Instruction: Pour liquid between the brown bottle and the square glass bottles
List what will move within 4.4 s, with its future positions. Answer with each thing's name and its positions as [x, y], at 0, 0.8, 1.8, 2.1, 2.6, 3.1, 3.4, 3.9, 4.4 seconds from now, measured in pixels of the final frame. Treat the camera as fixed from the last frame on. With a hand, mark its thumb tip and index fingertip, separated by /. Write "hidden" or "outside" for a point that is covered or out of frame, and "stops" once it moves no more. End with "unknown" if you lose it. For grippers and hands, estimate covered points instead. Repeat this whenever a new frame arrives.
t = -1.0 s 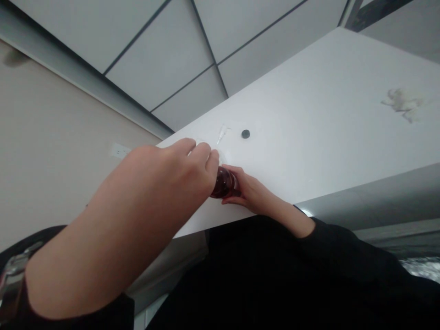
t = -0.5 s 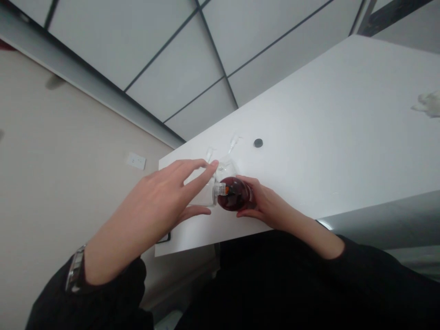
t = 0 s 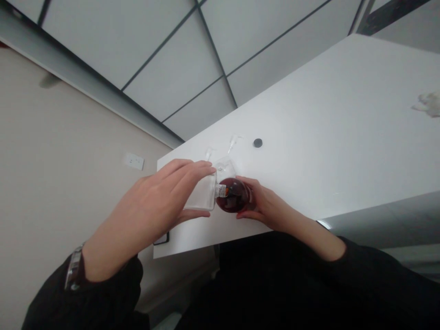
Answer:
square clear glass bottle: [200, 192] [217, 195] hidden hidden hidden [215, 197] [204, 192] [200, 195] [202, 196]
left hand: [210, 207]/[213, 170] [203, 192]/[218, 183] [215, 190]/[225, 184] [220, 186]/[224, 184] [221, 190]/[226, 183] [207, 196]/[216, 179] [204, 204]/[213, 170] [210, 208]/[206, 175] [207, 205]/[212, 178]

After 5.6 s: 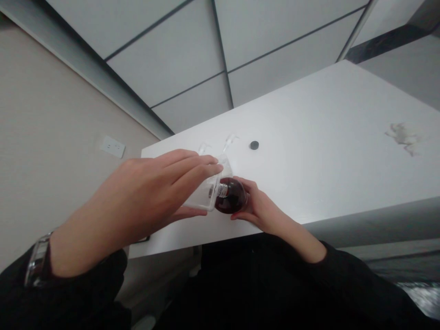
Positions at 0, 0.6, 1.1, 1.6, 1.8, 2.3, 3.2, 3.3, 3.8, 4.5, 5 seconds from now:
square clear glass bottle: [202, 192] [198, 191] [191, 186] [186, 182] [189, 184] hidden hidden hidden hidden hidden hidden
square clear glass bottle: [225, 167] [225, 167] [225, 167] [225, 167] [225, 167] [225, 167] [199, 162] [191, 167] [181, 190] [193, 202] [197, 202]
left hand: [205, 200]/[218, 175] [204, 196]/[216, 168] [198, 203]/[207, 165] [192, 189]/[185, 169] [194, 190]/[187, 171] [221, 188]/[213, 154] [207, 176]/[195, 144] [201, 182]/[186, 148] [188, 209]/[168, 181] [199, 222]/[190, 199] [198, 221]/[200, 196]
right hand: [227, 218]/[228, 179] [227, 219]/[229, 179] [227, 218]/[229, 179] [230, 218]/[233, 181] [229, 218]/[234, 180] [257, 201]/[257, 186] [282, 179]/[284, 200] [273, 184]/[268, 191] [257, 202]/[252, 181] [233, 217]/[243, 169] [233, 219]/[235, 181]

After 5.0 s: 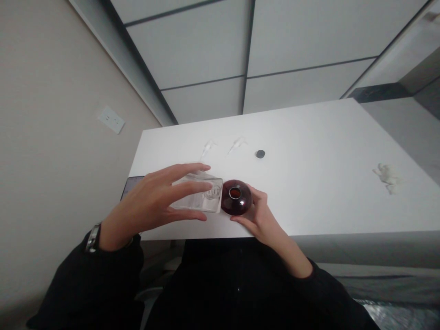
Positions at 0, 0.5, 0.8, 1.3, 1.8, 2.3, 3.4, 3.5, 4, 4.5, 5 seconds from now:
square clear glass bottle: [204, 195] [207, 192] [208, 191] [207, 190] [208, 190] [209, 189] [211, 188] [211, 188] [214, 186] stops
left hand: [204, 215]/[210, 190] [212, 210]/[222, 184] [216, 210]/[223, 186] [218, 210]/[224, 187] [217, 208]/[226, 186] [219, 209]/[224, 187] [215, 205]/[228, 188] [217, 205]/[229, 187] [218, 201]/[226, 186] [217, 202]/[228, 188] [217, 204]/[227, 190]

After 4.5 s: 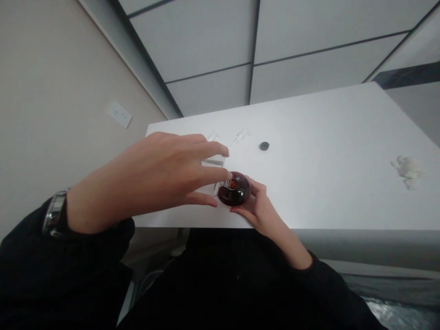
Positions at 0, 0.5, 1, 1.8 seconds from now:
left hand: [213, 190]/[225, 177] [213, 192]/[223, 179] [217, 191]/[227, 174] [219, 190]/[231, 168]

